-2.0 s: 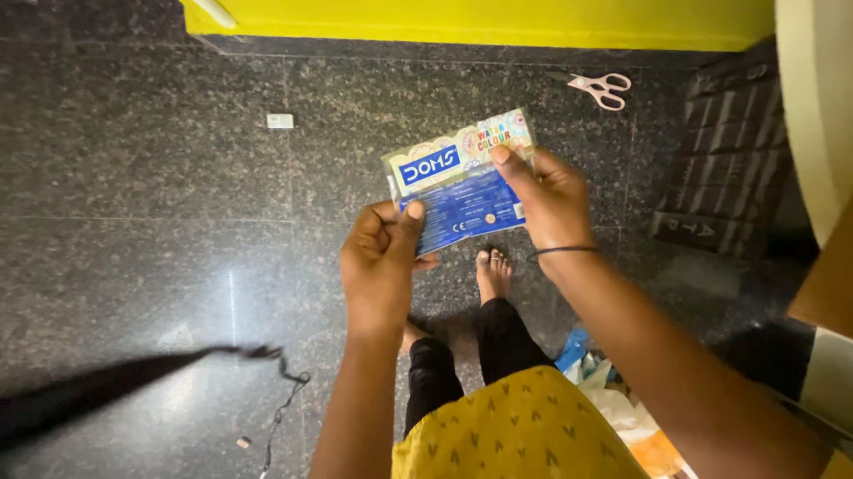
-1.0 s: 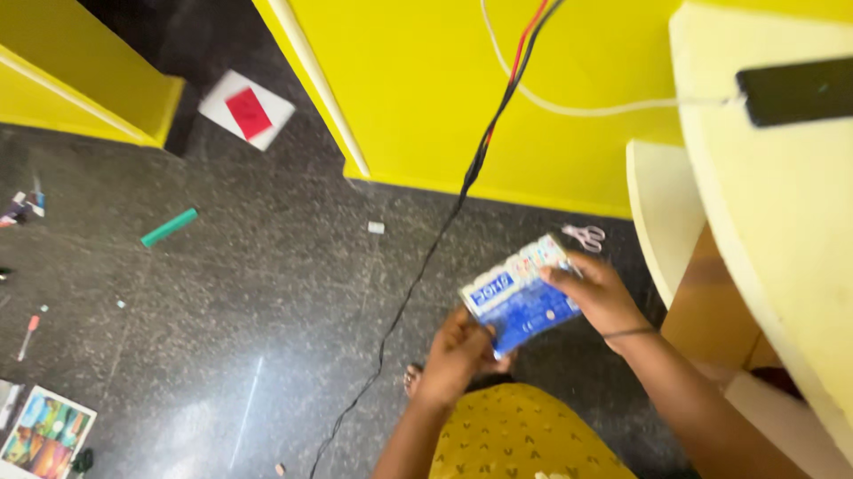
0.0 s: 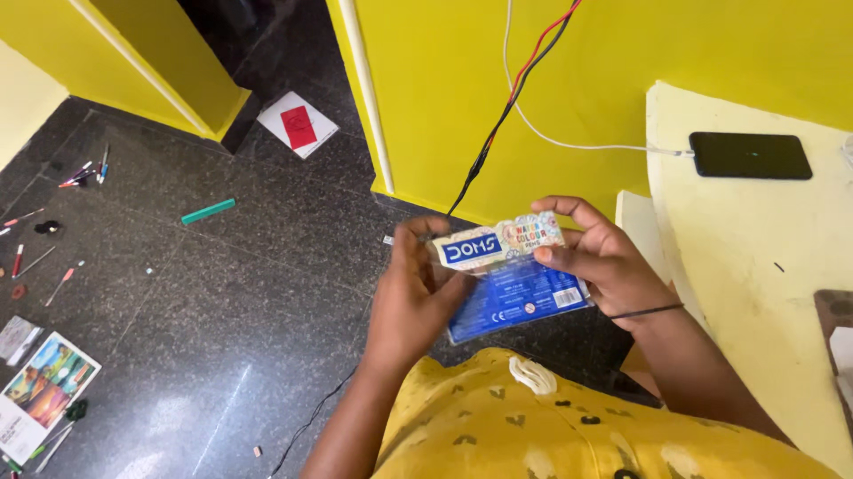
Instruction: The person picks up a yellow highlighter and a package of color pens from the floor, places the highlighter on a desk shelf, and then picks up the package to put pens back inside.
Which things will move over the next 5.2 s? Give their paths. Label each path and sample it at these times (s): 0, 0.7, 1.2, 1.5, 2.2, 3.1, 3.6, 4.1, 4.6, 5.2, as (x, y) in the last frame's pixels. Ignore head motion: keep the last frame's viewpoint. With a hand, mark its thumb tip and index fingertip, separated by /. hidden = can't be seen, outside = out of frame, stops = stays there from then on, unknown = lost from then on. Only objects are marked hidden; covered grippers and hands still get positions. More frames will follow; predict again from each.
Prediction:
clear and blue DOMS colour pen pouch: (513, 277) (490, 320) (540, 410) (539, 424) outside outside outside outside outside outside
left hand: (471, 275)/(442, 226) (449, 318)/(445, 290) (433, 380)/(468, 357) outside/(359, 430) outside outside outside outside outside outside
right hand: (545, 256)/(535, 210) (534, 342)/(514, 223) (568, 348)/(531, 261) (567, 364)/(537, 312) outside outside outside outside/(237, 470) outside/(238, 444) outside/(220, 477)

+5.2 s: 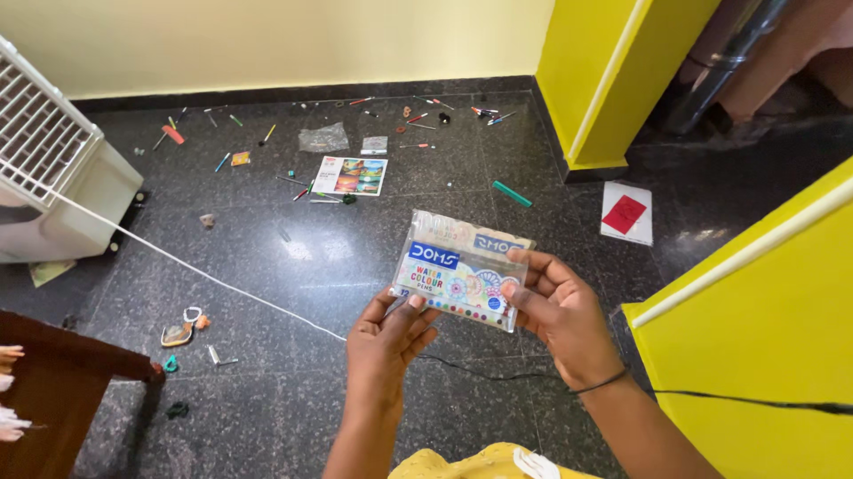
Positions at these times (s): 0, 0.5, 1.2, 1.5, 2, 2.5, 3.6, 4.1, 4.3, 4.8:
clear and blue DOMS colour pen pouch: (462, 270) (414, 290) (369, 294) (318, 292) (288, 321) (246, 263) (340, 244) (362, 145) (360, 130) (359, 90)
left hand: (416, 301)/(413, 289) (405, 323)/(364, 296) (348, 328)/(330, 289) (292, 298)/(305, 283) (228, 307)/(247, 296) (217, 266)/(200, 225) (327, 253)/(340, 228) (361, 150)/(370, 152) (354, 130)/(365, 134) (346, 80)/(354, 89)
right hand: (509, 290)/(509, 260) (451, 301)/(452, 264) (398, 287)/(393, 267) (349, 292)/(345, 274) (338, 278)/(322, 267) (294, 261)/(284, 245) (421, 136)/(419, 126) (388, 124)/(382, 113) (387, 113)/(382, 105) (382, 81)/(378, 73)

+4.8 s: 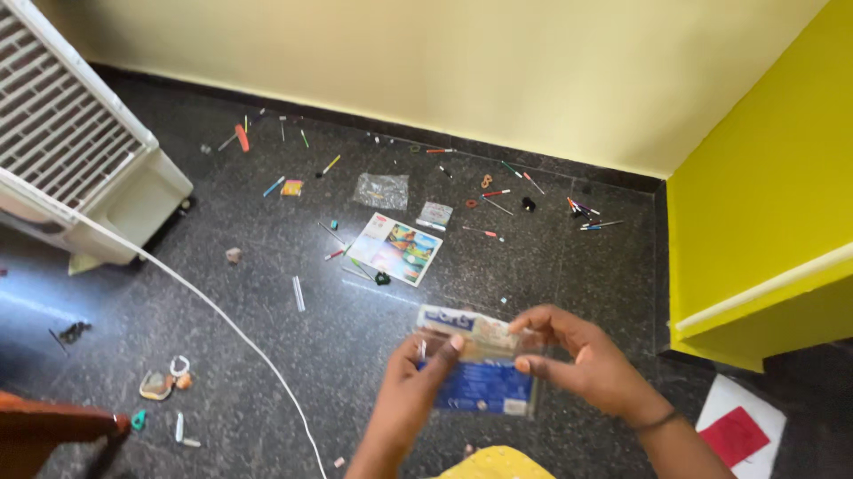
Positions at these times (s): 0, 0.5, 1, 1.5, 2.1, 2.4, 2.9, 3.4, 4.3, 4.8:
clear and blue DOMS colour pen pouch: (477, 362) (490, 335) (446, 268) (429, 267) (463, 257) (496, 227) (522, 188) (529, 188) (563, 139) (623, 91)
left hand: (459, 344)/(467, 339) (418, 307)/(421, 280) (432, 257)/(429, 235) (412, 223)/(421, 245) (431, 211)/(436, 238) (475, 195)/(484, 193) (509, 189)/(503, 191) (523, 195)/(525, 194) (555, 128)/(560, 117) (628, 68)/(621, 71)
right hand: (520, 369)/(513, 338) (542, 311)/(525, 297) (478, 279)/(477, 284) (466, 252)/(468, 276) (492, 241)/(489, 249) (516, 206)/(512, 211) (533, 185)/(562, 169) (524, 179)/(542, 179) (585, 144)/(598, 131) (640, 100)/(636, 94)

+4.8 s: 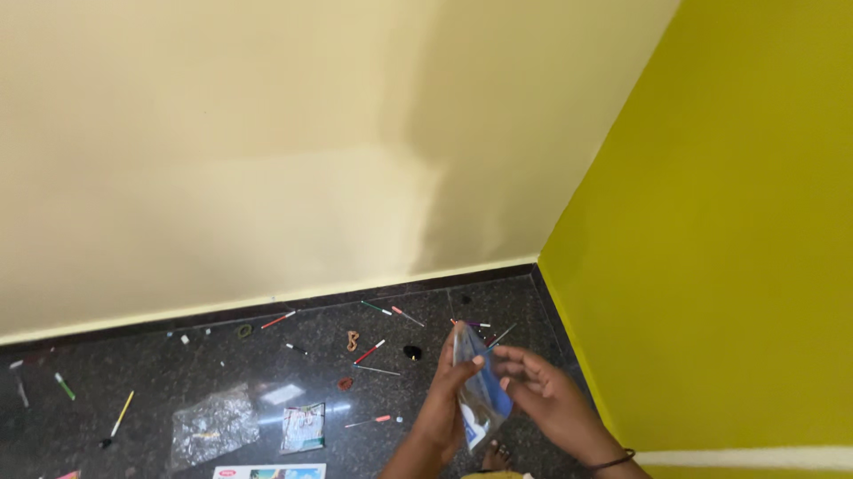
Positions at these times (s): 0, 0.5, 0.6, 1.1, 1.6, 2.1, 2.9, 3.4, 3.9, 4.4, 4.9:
clear and blue DOMS colour pen pouch: (478, 386) (463, 337) (465, 323) (476, 294) (504, 301) (508, 378) (506, 364) (494, 348) (500, 301) (514, 244) (517, 237)
blue colour pen with white cap: (486, 346) (486, 346) (486, 346) (486, 346) (486, 346) (486, 346) (503, 374) (505, 339) (535, 276) (548, 231) (526, 254)
left hand: (473, 361)/(461, 325) (442, 299)/(435, 292) (446, 287)/(441, 283) (459, 255)/(466, 263) (494, 270)/(496, 278) (493, 352)/(490, 359) (514, 358)/(496, 359) (491, 326)/(483, 335) (489, 276)/(492, 284) (498, 212)/(499, 216) (509, 206)/(502, 207)
right hand: (506, 384)/(495, 354) (556, 297)/(546, 283) (555, 282)/(545, 272) (558, 279)/(557, 265) (547, 309)/(544, 305) (527, 348)/(524, 343) (506, 361)/(506, 359) (510, 327)/(506, 319) (533, 272)/(546, 241) (550, 227)/(573, 200) (537, 248)/(537, 227)

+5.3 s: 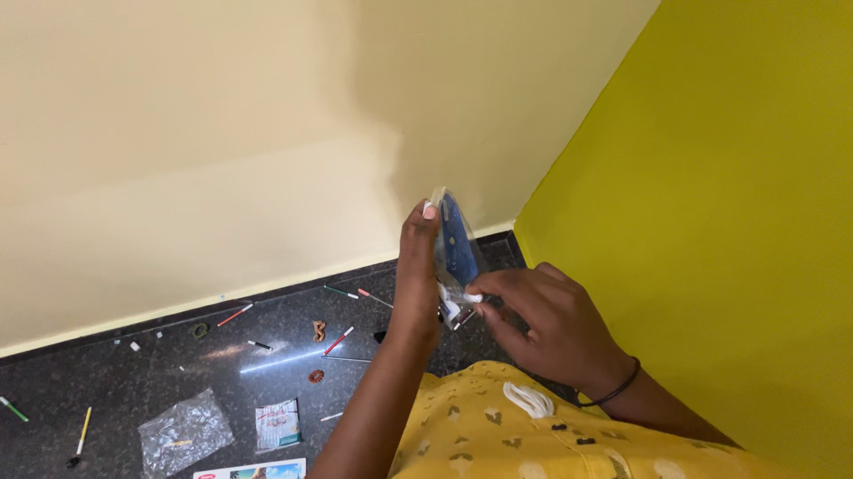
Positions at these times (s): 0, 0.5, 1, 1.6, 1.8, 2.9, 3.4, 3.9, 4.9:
clear and blue DOMS colour pen pouch: (456, 258) (453, 262) (450, 268) (445, 287) (446, 293) (408, 291) (437, 271) (460, 245) (427, 247)
blue colour pen with white cap: (471, 295) (467, 302) (455, 326) (456, 342) (453, 352) (432, 348) (478, 287) (517, 252) (468, 290)
left hand: (426, 210)/(438, 205) (424, 214)/(438, 206) (421, 225)/(436, 214) (412, 239)/(464, 246) (422, 244)/(470, 253) (385, 249)/(417, 240) (392, 247)/(426, 238) (437, 268)/(447, 241) (378, 234)/(426, 232)
right hand: (481, 310)/(478, 294) (478, 315)/(475, 298) (464, 346)/(460, 320) (460, 359)/(456, 335) (458, 364)/(449, 338) (432, 375)/(438, 341) (478, 304)/(474, 286) (517, 263)/(501, 246) (472, 305)/(474, 284)

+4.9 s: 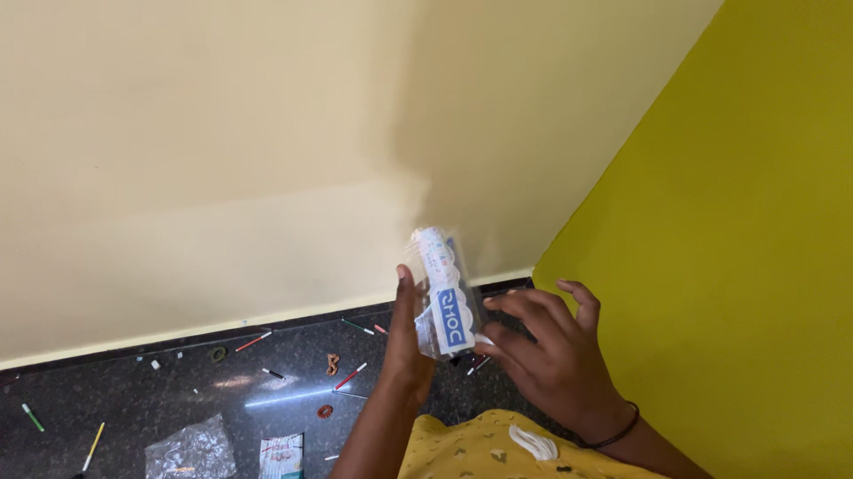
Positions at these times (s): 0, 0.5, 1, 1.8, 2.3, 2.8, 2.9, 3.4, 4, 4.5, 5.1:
clear and blue DOMS colour pen pouch: (444, 293) (449, 294) (449, 301) (454, 299) (467, 301) (450, 300) (453, 300) (455, 293) (439, 297) (465, 337) (465, 325)
blue colour pen with white cap: (481, 339) (469, 343) (456, 347) (461, 360) (466, 369) (457, 361) (460, 360) (463, 356) (447, 343) (443, 360) (462, 349)
left hand: (399, 276)/(443, 276) (430, 273)/(440, 276) (426, 284)/(442, 283) (422, 277)/(437, 279) (436, 278)/(449, 286) (421, 274)/(433, 280) (423, 275)/(436, 281) (427, 269)/(441, 277) (412, 275)/(426, 277) (468, 328)/(493, 345) (457, 312)/(483, 317)
right hand: (484, 353)/(487, 333) (486, 346)/(483, 329) (467, 363)/(458, 340) (452, 385)/(460, 342) (463, 373)/(461, 331) (467, 368)/(463, 347) (467, 373)/(464, 345) (465, 373)/(469, 354) (458, 360)/(453, 326) (505, 350)/(507, 301) (520, 325)/(532, 279)

